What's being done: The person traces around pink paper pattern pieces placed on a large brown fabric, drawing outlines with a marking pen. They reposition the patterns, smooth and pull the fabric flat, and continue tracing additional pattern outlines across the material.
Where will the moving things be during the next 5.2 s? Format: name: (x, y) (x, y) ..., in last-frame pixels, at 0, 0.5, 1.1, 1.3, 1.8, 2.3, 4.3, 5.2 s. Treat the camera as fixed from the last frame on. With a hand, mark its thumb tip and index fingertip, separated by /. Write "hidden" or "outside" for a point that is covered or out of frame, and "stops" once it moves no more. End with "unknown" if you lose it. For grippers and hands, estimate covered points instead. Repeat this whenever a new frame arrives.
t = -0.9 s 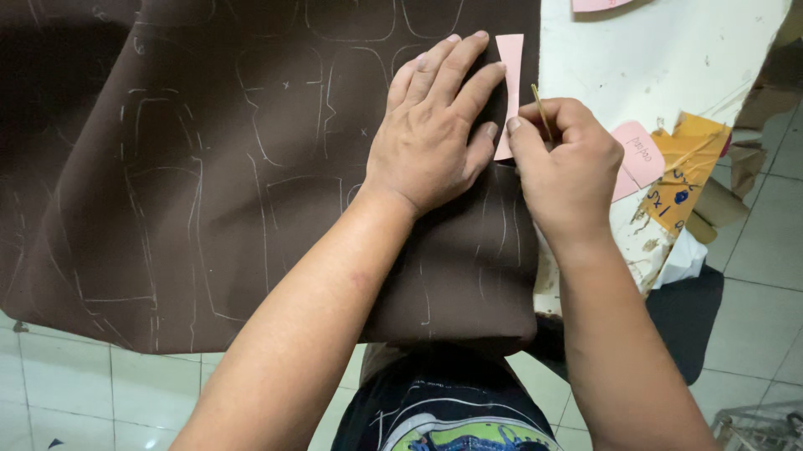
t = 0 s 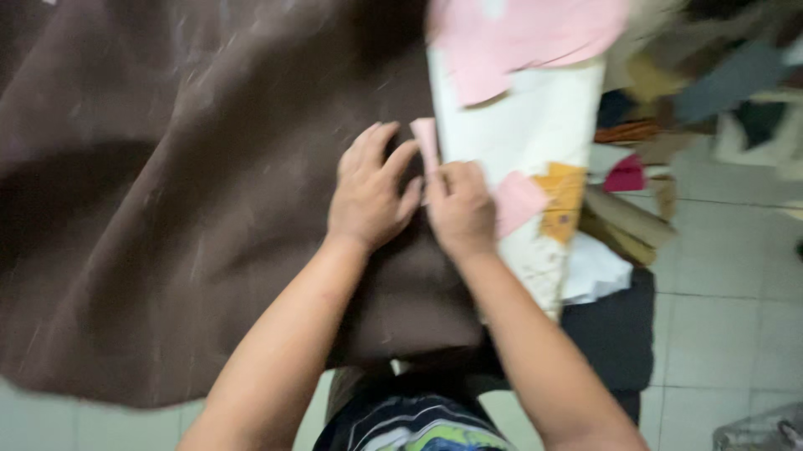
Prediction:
narrow pink hourglass-shaped paper pattern: (429, 153) (404, 153) (404, 151) (405, 152) (400, 155) (398, 152) (408, 154) (417, 152)
thin gold marking pen: (510, 300) (537, 365) (483, 361) (493, 340) (503, 356) (499, 360) hidden (546, 188)
black fabric piece: (609, 341) (609, 341) (564, 381) (571, 374) (573, 373) (567, 372) hidden outside
left hand: (412, 184)/(412, 144) (401, 175)/(406, 141) (399, 178)/(400, 137) (402, 178)/(405, 137) (395, 182)/(397, 142) (395, 181)/(397, 140) (405, 191)/(406, 138) (437, 286)/(437, 253)
right hand: (433, 175)/(438, 176) (539, 366)/(539, 352) (466, 345)/(521, 370) (478, 317)/(539, 355) (498, 344)/(517, 356) (493, 331)/(514, 372) unknown

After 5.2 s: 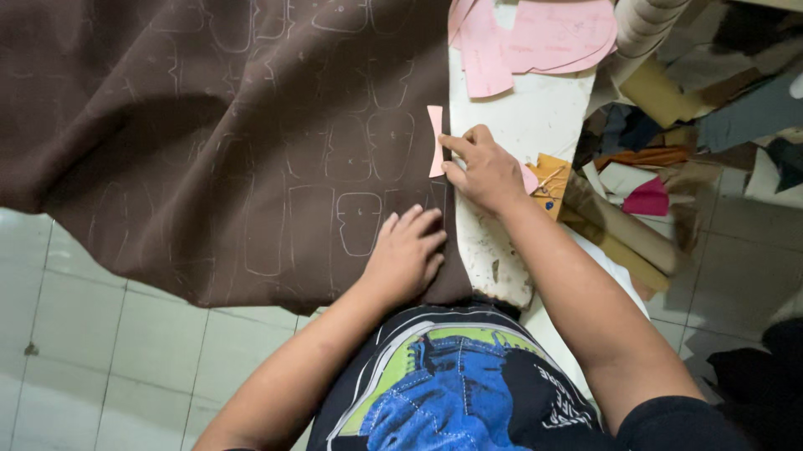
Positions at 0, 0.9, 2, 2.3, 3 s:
left hand: (438, 255)/(442, 227) (425, 174)/(427, 128) (426, 172)/(426, 127) (409, 158)/(417, 121) (389, 143)/(398, 125)

